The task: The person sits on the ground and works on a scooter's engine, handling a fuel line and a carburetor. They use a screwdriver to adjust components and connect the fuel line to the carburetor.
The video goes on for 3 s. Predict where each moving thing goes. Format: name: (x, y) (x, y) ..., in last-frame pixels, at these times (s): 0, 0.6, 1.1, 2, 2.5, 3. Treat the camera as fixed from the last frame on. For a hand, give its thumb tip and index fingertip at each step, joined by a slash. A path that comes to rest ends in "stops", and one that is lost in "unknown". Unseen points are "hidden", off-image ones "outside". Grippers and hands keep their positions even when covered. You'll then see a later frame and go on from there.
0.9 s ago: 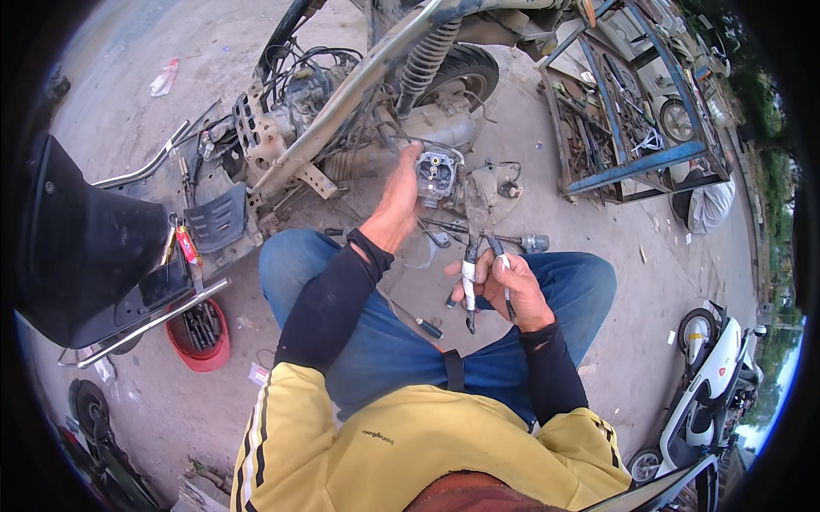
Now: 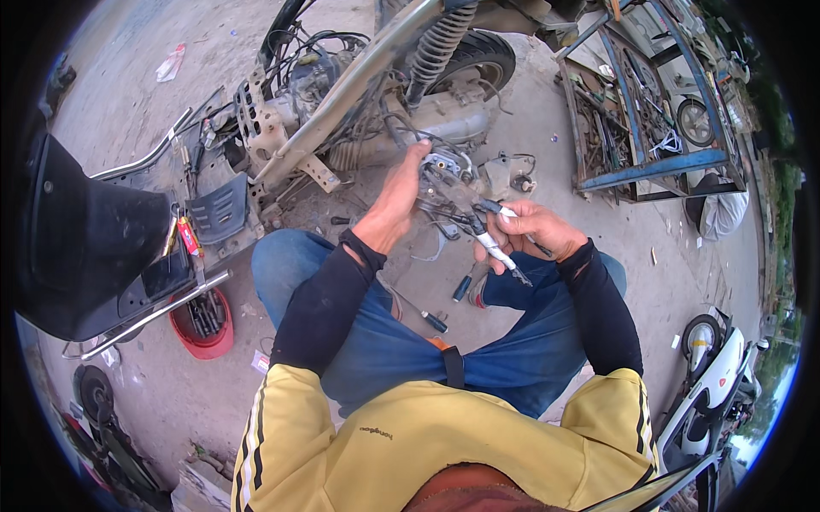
pliers with white-taped handles: (479, 220) (474, 217) (447, 218) (476, 214) (446, 214) (477, 215)
right hand: (499, 213)/(499, 237) (491, 220)/(493, 243) (456, 230)/(441, 241) (493, 220)/(487, 239) (449, 225)/(432, 236) (497, 222)/(487, 245)

